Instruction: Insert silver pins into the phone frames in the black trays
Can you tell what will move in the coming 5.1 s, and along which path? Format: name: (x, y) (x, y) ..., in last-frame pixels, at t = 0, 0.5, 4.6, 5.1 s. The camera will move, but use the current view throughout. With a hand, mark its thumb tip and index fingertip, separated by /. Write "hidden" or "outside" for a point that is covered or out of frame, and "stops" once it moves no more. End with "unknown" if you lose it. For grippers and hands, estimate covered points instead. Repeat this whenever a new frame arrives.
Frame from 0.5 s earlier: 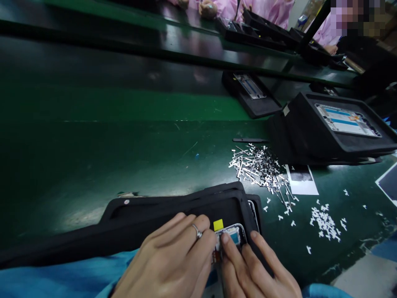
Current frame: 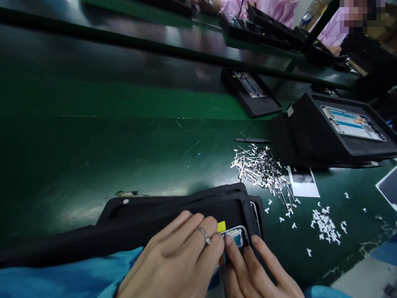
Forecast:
right hand: (241, 279)/(226, 269) (247, 279)/(231, 274) (289, 210)/(285, 212) (283, 204)/(288, 205)

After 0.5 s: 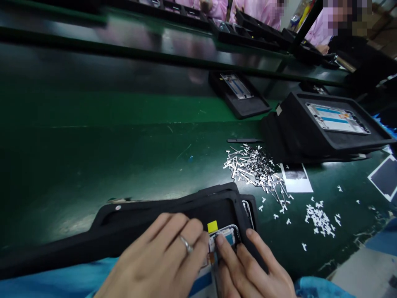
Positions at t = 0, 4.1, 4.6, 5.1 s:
right hand: (234, 273)/(222, 271) (283, 207)/(279, 209) (277, 201)/(282, 202) (304, 199)/(306, 209)

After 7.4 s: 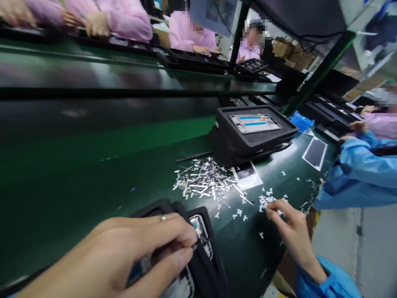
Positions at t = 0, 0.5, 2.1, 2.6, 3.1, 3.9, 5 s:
right hand: (269, 211)/(269, 218) (235, 221)/(236, 218) (137, 286)/(148, 286) (139, 286)/(145, 285) (138, 296)/(142, 286) (142, 291)/(145, 280) unknown

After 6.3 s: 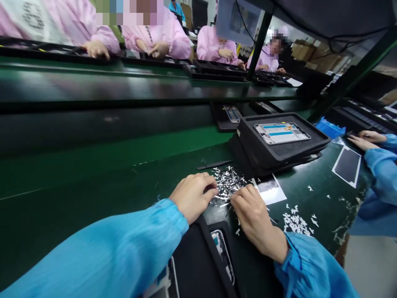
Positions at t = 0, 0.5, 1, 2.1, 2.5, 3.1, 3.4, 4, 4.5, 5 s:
small silver pin: hidden (236, 200) (245, 193) (249, 250) (227, 266) (132, 280) (121, 282) hidden hidden hidden
left hand: (216, 188)/(216, 191) (231, 197)/(233, 209) (220, 195)/(220, 202) (245, 246)/(248, 265) (221, 262)/(212, 284) (126, 274)/(125, 294) (112, 278)/(118, 297) (114, 278)/(126, 295) (109, 277)/(131, 288) (101, 285)/(124, 292)
right hand: (237, 200)/(229, 208) (238, 198)/(236, 209) (247, 193)/(248, 201) (256, 251)/(256, 260) (267, 245)/(265, 254) unknown

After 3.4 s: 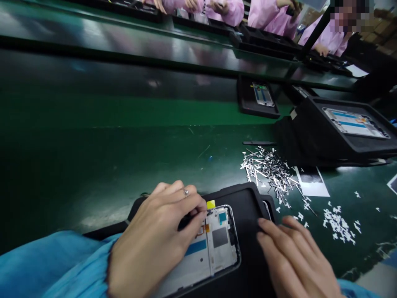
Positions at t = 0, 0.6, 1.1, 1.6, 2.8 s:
left hand: (206, 206)/(203, 222) (202, 207)/(203, 223) (199, 205)/(207, 219) (195, 208)/(203, 220) (187, 208)/(198, 221)
right hand: (276, 256)/(255, 240) (230, 249)/(217, 248) (226, 244)/(214, 242) (224, 240)/(213, 239) (218, 235)/(206, 233)

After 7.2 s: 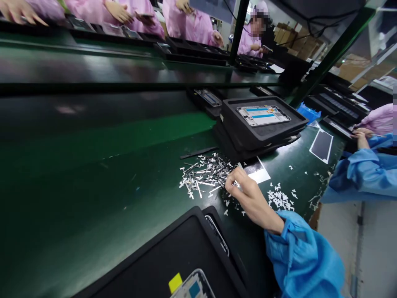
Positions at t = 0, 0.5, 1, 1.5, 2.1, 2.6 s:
small silver pin: (226, 186) (235, 180) (235, 174) (229, 186) (230, 189) (162, 244)
right hand: (231, 183)/(231, 192) (237, 175)/(237, 180) (241, 172)/(234, 170) (234, 184)/(236, 193) (233, 185)/(235, 193) (286, 196)/(290, 203)

